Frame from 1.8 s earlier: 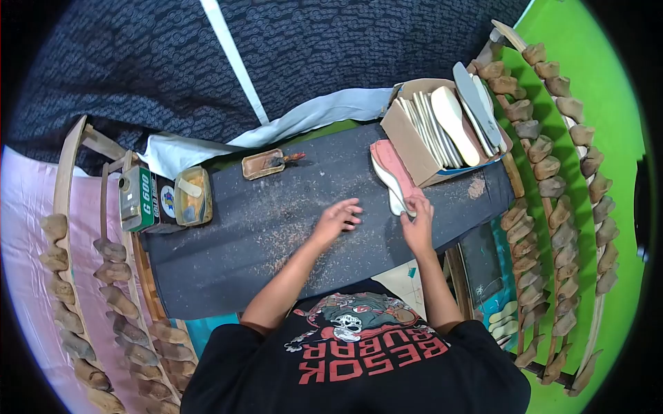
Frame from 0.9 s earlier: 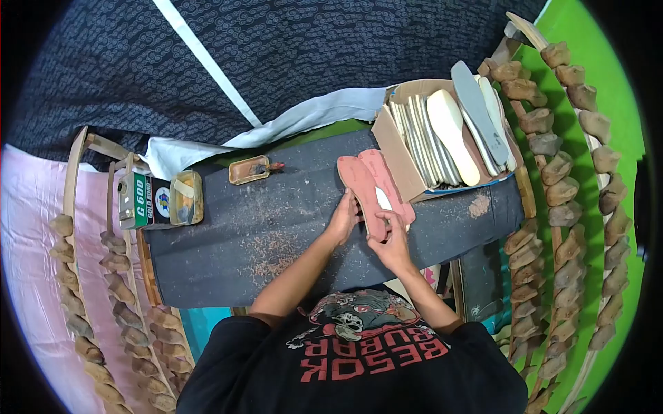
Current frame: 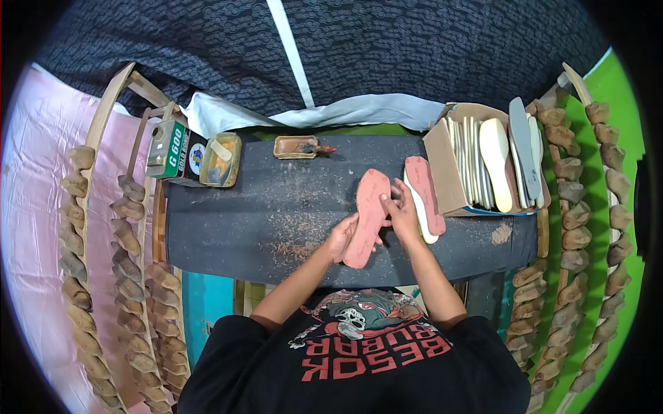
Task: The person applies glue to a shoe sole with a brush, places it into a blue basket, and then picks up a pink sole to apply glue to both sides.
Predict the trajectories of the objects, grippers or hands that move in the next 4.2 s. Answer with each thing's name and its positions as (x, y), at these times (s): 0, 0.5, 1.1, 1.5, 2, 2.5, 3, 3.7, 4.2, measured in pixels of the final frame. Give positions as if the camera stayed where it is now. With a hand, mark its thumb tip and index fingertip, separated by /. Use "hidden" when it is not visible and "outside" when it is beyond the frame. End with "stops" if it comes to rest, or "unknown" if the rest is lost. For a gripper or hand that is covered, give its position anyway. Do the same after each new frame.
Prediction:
pink shoe sole: (367, 217) (313, 221) (293, 226) (301, 227) (298, 224) (308, 200) stops
glue brush: (318, 149) (318, 149) (309, 144) (312, 144) (315, 130) (326, 153) (324, 151) (308, 169) (313, 168)
left hand: (354, 208)/(380, 217) (292, 206)/(325, 202) (276, 215)/(304, 210) (284, 216)/(313, 212) (282, 211)/(310, 205) (290, 187)/(324, 181) (296, 186)/(331, 182) (289, 183)/(323, 181) (292, 189)/(325, 186)
right hand: (385, 194)/(394, 182) (335, 174)/(343, 165) (316, 144)/(316, 136) (320, 144)/(320, 137) (336, 134)/(333, 126) (348, 149)/(344, 142) (342, 145)/(342, 137) (325, 162)/(323, 154) (331, 158)/(330, 151)

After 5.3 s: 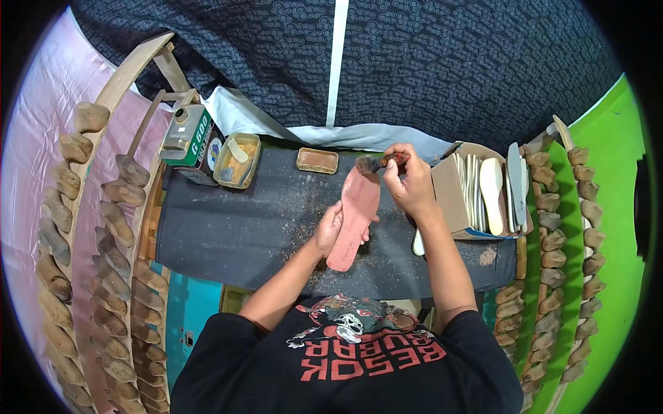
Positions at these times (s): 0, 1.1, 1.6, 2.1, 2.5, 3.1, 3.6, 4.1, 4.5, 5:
pink shoe sole: (355, 216) (353, 213) (350, 208) (350, 208) (349, 203) (355, 205) (351, 203) (353, 207) (355, 207) (360, 211)
glue brush: (380, 162) (397, 163) (392, 179) (399, 167) (398, 182) (398, 178) (391, 187) (402, 177) (387, 199) (394, 176)
left hand: (342, 200)/(372, 206) (336, 194)/(368, 197) (331, 190)/(364, 191) (333, 189)/(366, 190) (329, 185)/(362, 187) (338, 187)/(369, 191) (331, 184)/(364, 186) (335, 187)/(366, 190) (338, 186)/(370, 190) (343, 190)/(374, 198)
right hand: (388, 163)/(390, 153) (412, 160)/(413, 154) (409, 172)/(410, 167) (418, 164)/(419, 158) (413, 181)/(412, 174) (411, 178)/(412, 170) (401, 184)/(404, 177) (412, 177)/(416, 170) (401, 196)/(402, 188) (405, 175)/(407, 167)

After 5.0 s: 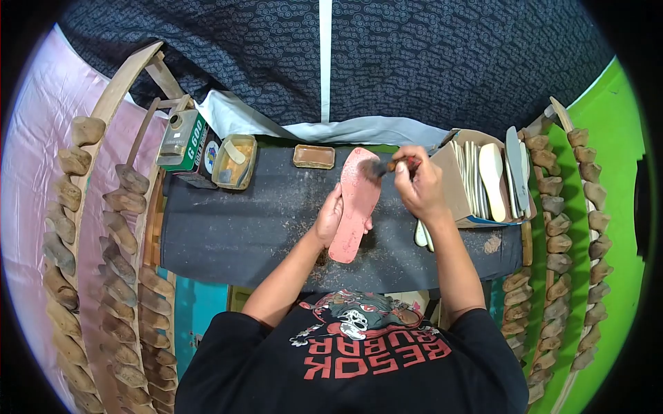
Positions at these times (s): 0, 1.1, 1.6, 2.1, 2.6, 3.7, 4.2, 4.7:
pink shoe sole: (356, 204) (349, 196) (348, 199) (346, 198) (351, 200) (301, 211) (308, 199) (323, 176)
glue brush: (386, 167) (396, 168) (388, 178) (389, 178) (393, 171) (337, 155) (349, 150) (351, 202)
left hand: (338, 183)/(370, 190) (330, 177)/(362, 180) (331, 179)/(362, 180) (327, 180)/(360, 184) (332, 180)/(365, 185) (279, 201)/(308, 195) (284, 186)/(316, 181) (296, 162)/(326, 155)
right hand: (398, 164)/(399, 156) (407, 164)/(410, 159) (399, 172)/(405, 169) (403, 175)/(406, 172) (408, 168)/(410, 165) (337, 151)/(341, 150) (374, 150)/(370, 146) (371, 196)/(371, 189)

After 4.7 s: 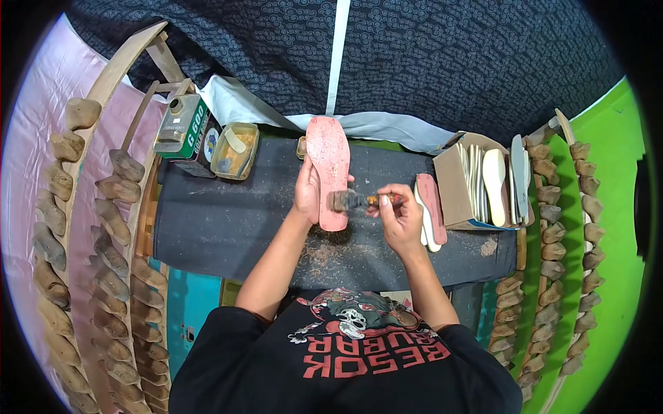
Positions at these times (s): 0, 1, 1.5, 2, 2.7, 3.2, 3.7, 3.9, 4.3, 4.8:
pink shoe sole: (331, 172) (344, 180) (349, 185) (353, 189) (355, 188) (348, 184) (346, 178) (352, 184) (344, 178) (347, 182)
glue brush: (363, 201) (368, 206) (368, 208) (366, 211) (386, 179) (390, 191) (380, 212) (399, 180) (381, 210) (385, 198)
left hand: (304, 155)/(336, 150) (324, 160)/(354, 159) (330, 166)/(360, 164) (334, 170)/(363, 165) (335, 170)/(367, 169) (324, 165)/(354, 158) (323, 162)/(356, 160) (328, 165)/(361, 164) (322, 162)/(353, 156) (321, 164)/(352, 159)
right hand: (383, 196)/(384, 189) (385, 201)/(385, 195) (375, 209)/(378, 201) (371, 209)/(375, 201) (395, 175)/(398, 170) (404, 184)/(406, 179) (390, 206)/(394, 200) (409, 179)/(414, 175) (391, 206)/(395, 202) (396, 194)/(401, 188)

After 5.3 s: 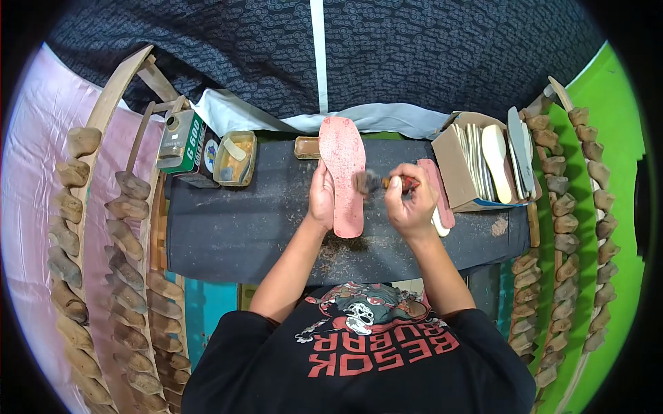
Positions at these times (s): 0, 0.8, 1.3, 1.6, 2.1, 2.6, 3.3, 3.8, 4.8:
pink shoe sole: (345, 176) (338, 167) (309, 183) (293, 186) (302, 172) (319, 155) (340, 157) (334, 156) (334, 149)
glue brush: (383, 182) (362, 207) (354, 127) (335, 144) (351, 139) (359, 196) (362, 165) (358, 169) (357, 186)
left hand: (312, 160)/(342, 149) (312, 153)/(345, 147) (284, 173)/(310, 163) (268, 178)/(292, 163) (278, 165)/(303, 150) (293, 147)/(319, 135) (316, 144)/(345, 136) (305, 144)/(334, 133) (310, 137)/(341, 129)
right hand: (390, 178)/(393, 175) (373, 205)/(376, 199) (367, 128)/(369, 123) (334, 139)/(339, 136) (368, 139)/(370, 132) (375, 191)/(376, 186) (375, 161)/(377, 156) (370, 164)/(374, 158) (370, 179)/(373, 173)

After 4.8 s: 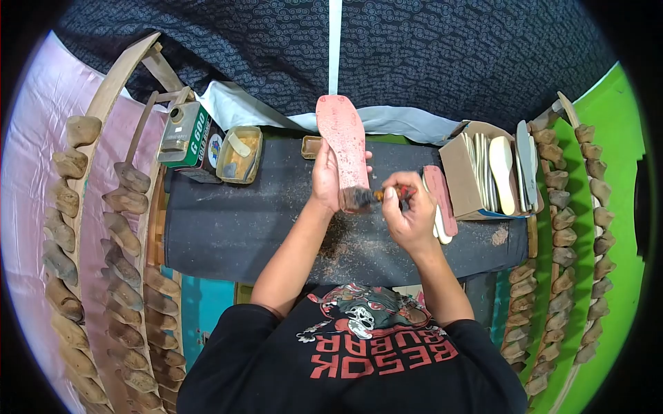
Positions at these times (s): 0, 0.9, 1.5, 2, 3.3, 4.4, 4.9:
pink shoe sole: (347, 153) (355, 158) (360, 163) (362, 167) (361, 166) (305, 193) (299, 201)
glue brush: (373, 196) (397, 192) (401, 196) (399, 191) (387, 200) (349, 147) (348, 150)
left hand: (322, 139)/(356, 133) (329, 145)/(365, 143) (333, 150)/(368, 150) (340, 154)/(368, 150) (336, 152)/(367, 151) (282, 185)/(308, 173) (276, 195)/(302, 184)
right hand: (387, 189)/(390, 183) (409, 189)/(414, 182) (413, 192)/(419, 187) (409, 190)/(416, 183) (400, 193)/(403, 188) (359, 142)/(357, 143) (379, 160)/(377, 163)

